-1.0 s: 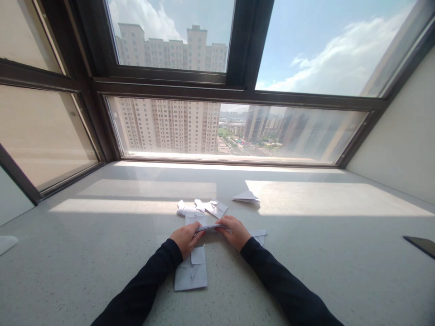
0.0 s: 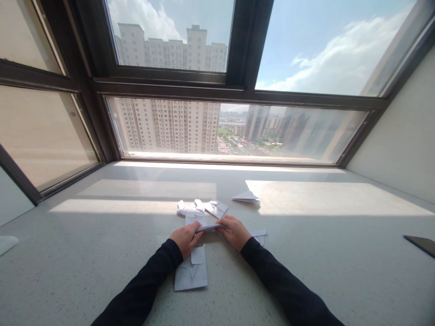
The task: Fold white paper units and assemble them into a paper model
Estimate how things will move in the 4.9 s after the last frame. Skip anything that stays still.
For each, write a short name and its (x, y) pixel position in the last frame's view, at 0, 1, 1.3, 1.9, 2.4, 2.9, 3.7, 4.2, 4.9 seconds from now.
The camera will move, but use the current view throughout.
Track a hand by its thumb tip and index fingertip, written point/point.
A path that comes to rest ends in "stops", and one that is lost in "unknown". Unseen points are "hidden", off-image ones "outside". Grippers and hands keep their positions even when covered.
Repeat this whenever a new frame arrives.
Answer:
white folded paper boat: (211, 227) (208, 222) (207, 225) (207, 222) (229, 196) (230, 197) (244, 238) (225, 227) (216, 225)
white folded paper boat: (259, 238) (259, 238) (259, 238) (259, 238) (259, 238) (259, 238) (250, 249) (228, 245) (214, 254)
left hand: (202, 233)/(201, 235) (200, 224)/(198, 205) (200, 225)/(203, 226) (197, 221)/(199, 215) (180, 214)/(183, 206) (184, 216)/(183, 214) (187, 222)/(180, 228) (202, 225)/(195, 230) (208, 232)/(206, 218)
right hand: (217, 228)/(215, 229) (218, 225)/(216, 225) (216, 226)/(213, 223) (219, 221)/(219, 222) (238, 205)/(238, 206) (238, 205)/(238, 207) (259, 235)/(259, 233) (238, 227)/(238, 225) (229, 228)/(226, 228)

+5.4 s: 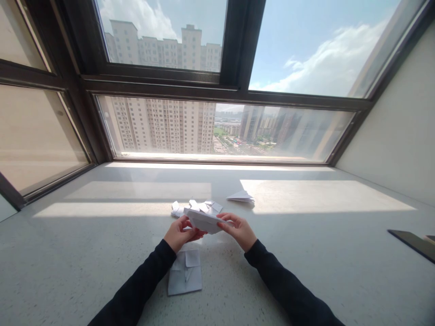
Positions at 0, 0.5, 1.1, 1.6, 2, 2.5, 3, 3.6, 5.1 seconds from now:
white folded paper boat: (205, 221) (206, 228) (211, 231) (208, 233) (213, 231) (244, 210) stops
left hand: (201, 229)/(198, 218) (191, 226)/(195, 210) (199, 232)/(202, 233) (199, 234)/(199, 235) (199, 233)/(199, 237) (197, 225)/(196, 226) (191, 221)/(191, 225) (175, 215)/(174, 219) (180, 224)/(181, 224)
right hand: (219, 225)/(220, 225) (219, 227)/(219, 229) (214, 236)/(211, 218) (214, 232)/(213, 232) (216, 231)/(218, 227) (253, 208)/(258, 213) (252, 207)/(255, 207) (207, 234)/(208, 228) unknown

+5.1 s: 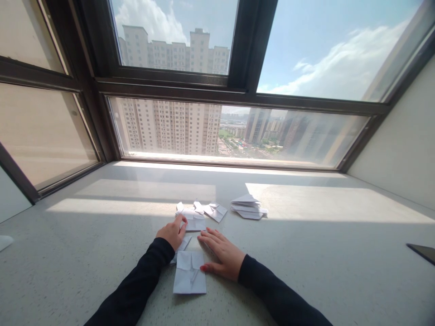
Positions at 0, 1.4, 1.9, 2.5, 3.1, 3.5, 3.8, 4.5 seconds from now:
white folded paper square: (190, 272) (190, 272) (190, 272) (190, 272) (191, 265) (212, 229) (217, 228) (213, 233)
left hand: (184, 226)/(185, 226) (184, 227)/(186, 225) (184, 228)/(186, 225) (184, 222)/(181, 222) (187, 221)/(184, 223) (196, 220)/(192, 215) (205, 235)/(204, 220) (208, 236)/(207, 228)

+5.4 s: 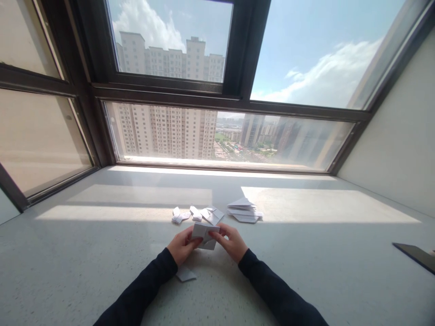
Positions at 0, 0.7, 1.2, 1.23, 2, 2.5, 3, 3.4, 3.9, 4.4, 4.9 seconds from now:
white folded paper square: (205, 236) (188, 223) (200, 224) (202, 224) hidden hidden hidden hidden hidden hidden hidden
white folded paper square: (213, 216) (216, 212) (225, 231) (226, 231) (213, 222) (212, 223) (210, 226) (212, 233) (215, 239) (214, 238) (217, 232)
left hand: (203, 241)/(205, 229) (191, 227)/(186, 222) (210, 233)/(204, 225) (212, 233)/(205, 226) (197, 222)/(204, 223) (207, 228)/(203, 223) (209, 231)/(201, 224) (211, 237)/(205, 229) (213, 243)/(211, 236) (215, 247)/(207, 226) (212, 239)/(204, 220)
right hand: (212, 231)/(212, 234) (228, 218)/(223, 216) (230, 224)/(223, 225) (231, 224)/(225, 225) (222, 238)/(214, 232) (220, 239)/(213, 235) (218, 243)/(211, 237) (219, 236)/(218, 229) (217, 237)/(222, 242) (217, 241)/(222, 244) (220, 237)/(223, 241)

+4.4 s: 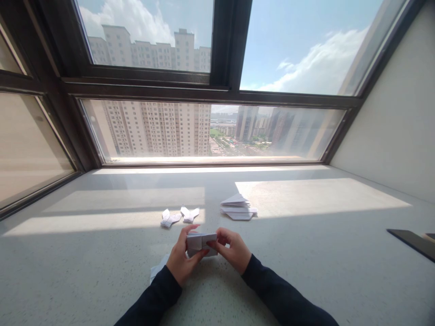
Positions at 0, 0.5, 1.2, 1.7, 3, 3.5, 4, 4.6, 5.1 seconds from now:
white folded paper square: (202, 244) (204, 237) (204, 242) (204, 243) (251, 234) stops
small pointed white paper unit: (170, 218) (170, 218) (170, 218) (170, 218) (170, 218) (168, 223) (174, 226) (180, 225) (187, 233)
small pointed white paper unit: (157, 271) (157, 271) (157, 271) (157, 271) (157, 271) (176, 287) (194, 249) (196, 231) (195, 234)
left hand: (206, 251)/(197, 228) (202, 244)/(194, 222) (196, 237)/(196, 225) (203, 246)/(199, 228) (168, 222)/(167, 210) (168, 225)/(164, 216) (180, 227)/(174, 214) (191, 232)/(181, 212) (196, 248)/(191, 218)
right hand: (209, 244)/(214, 246) (212, 239)/(215, 243) (210, 245)/(215, 250) (210, 247)/(214, 248) (238, 216)/(244, 221) (176, 296)/(178, 268) (195, 251)/(198, 246) (201, 239)/(210, 218) (206, 237)/(199, 230)

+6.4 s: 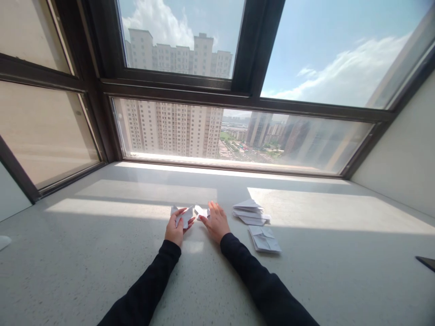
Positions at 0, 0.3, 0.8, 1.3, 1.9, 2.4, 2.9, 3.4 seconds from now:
small pointed white paper unit: (203, 212) (206, 230) (212, 234) (216, 234) (215, 231) (211, 233) (211, 239) (212, 240)
left hand: (184, 216)/(184, 210) (188, 218)/(187, 212) (216, 242)/(216, 224) (214, 244)/(205, 214) (214, 237)/(210, 217) (213, 237)/(205, 216) (210, 234)/(204, 226) (207, 231)/(203, 230)
right hand: (201, 219)/(205, 208) (205, 240)/(210, 228) (216, 242)/(214, 238) (218, 236)/(224, 216) (218, 236)/(222, 219) (218, 238)/(214, 239) (209, 245)/(214, 251) (208, 247)/(214, 251)

